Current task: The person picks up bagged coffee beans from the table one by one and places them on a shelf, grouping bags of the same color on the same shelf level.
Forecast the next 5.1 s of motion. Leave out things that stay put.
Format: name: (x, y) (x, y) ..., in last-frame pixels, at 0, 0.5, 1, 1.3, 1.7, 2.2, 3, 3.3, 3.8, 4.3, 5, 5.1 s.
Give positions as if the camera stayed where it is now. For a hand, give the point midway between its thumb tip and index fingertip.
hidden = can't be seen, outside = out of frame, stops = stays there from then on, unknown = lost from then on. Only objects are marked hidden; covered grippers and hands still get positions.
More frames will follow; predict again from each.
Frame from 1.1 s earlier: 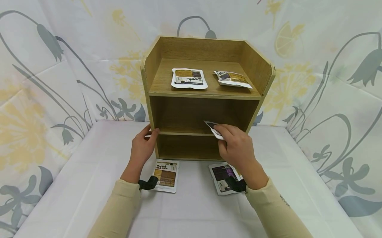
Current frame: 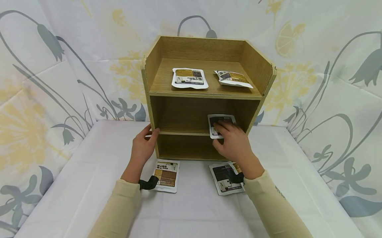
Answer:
purple coffee bag: (223, 126) (223, 122) (222, 119) stops
right hand: (216, 131) (214, 128) (214, 123) (214, 122) (214, 123) (216, 129) (218, 139) (218, 143) (218, 153) (219, 162) (221, 174) (221, 175)

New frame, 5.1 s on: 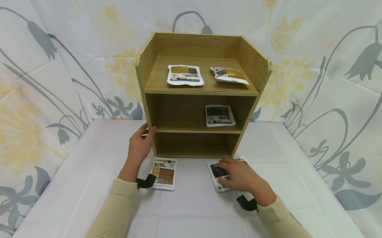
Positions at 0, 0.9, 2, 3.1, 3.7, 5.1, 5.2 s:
purple coffee bag: (223, 176) (223, 176) (220, 173) (216, 169) (208, 162) (198, 138) (198, 136)
right hand: (219, 172) (219, 182) (219, 174) (215, 167) (211, 162) (207, 139) (206, 137)

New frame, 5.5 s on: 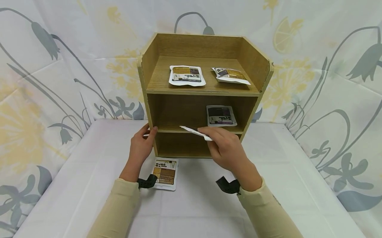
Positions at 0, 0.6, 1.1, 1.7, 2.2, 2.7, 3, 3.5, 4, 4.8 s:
purple coffee bag: (197, 132) (194, 130) (192, 130) (190, 126) (187, 120) (185, 115) stops
right hand: (206, 134) (201, 131) (195, 133) (188, 131) (182, 127) (179, 121) (179, 120) (179, 121) (180, 127) (177, 141)

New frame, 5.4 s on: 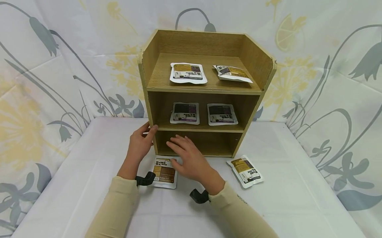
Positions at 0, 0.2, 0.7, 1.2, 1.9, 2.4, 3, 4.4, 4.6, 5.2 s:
yellow-brown coffee bag: (165, 172) (165, 172) (165, 172) (165, 172) (165, 172) (166, 172) (168, 172) (174, 166) (175, 162) (172, 152)
right hand: (171, 151) (169, 154) (165, 161) (162, 170) (160, 176) (162, 177) (168, 175) (173, 163) (174, 161) (176, 152)

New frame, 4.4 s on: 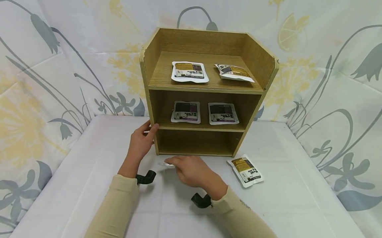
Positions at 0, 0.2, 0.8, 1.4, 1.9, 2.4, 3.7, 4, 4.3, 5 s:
yellow-brown coffee bag: (175, 165) (176, 161) (173, 151) (178, 148) (179, 150) (178, 151) (178, 141) stops
right hand: (173, 162) (174, 160) (177, 151) (179, 148) (177, 151) (175, 153) (175, 146) (175, 145) (175, 145) (178, 146)

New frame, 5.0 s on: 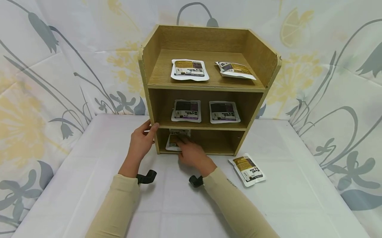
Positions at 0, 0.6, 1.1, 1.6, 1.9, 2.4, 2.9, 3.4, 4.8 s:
right hand: (179, 145) (183, 147) (187, 150) (194, 154) (199, 156) (206, 160) (213, 165) (221, 169) (244, 173)

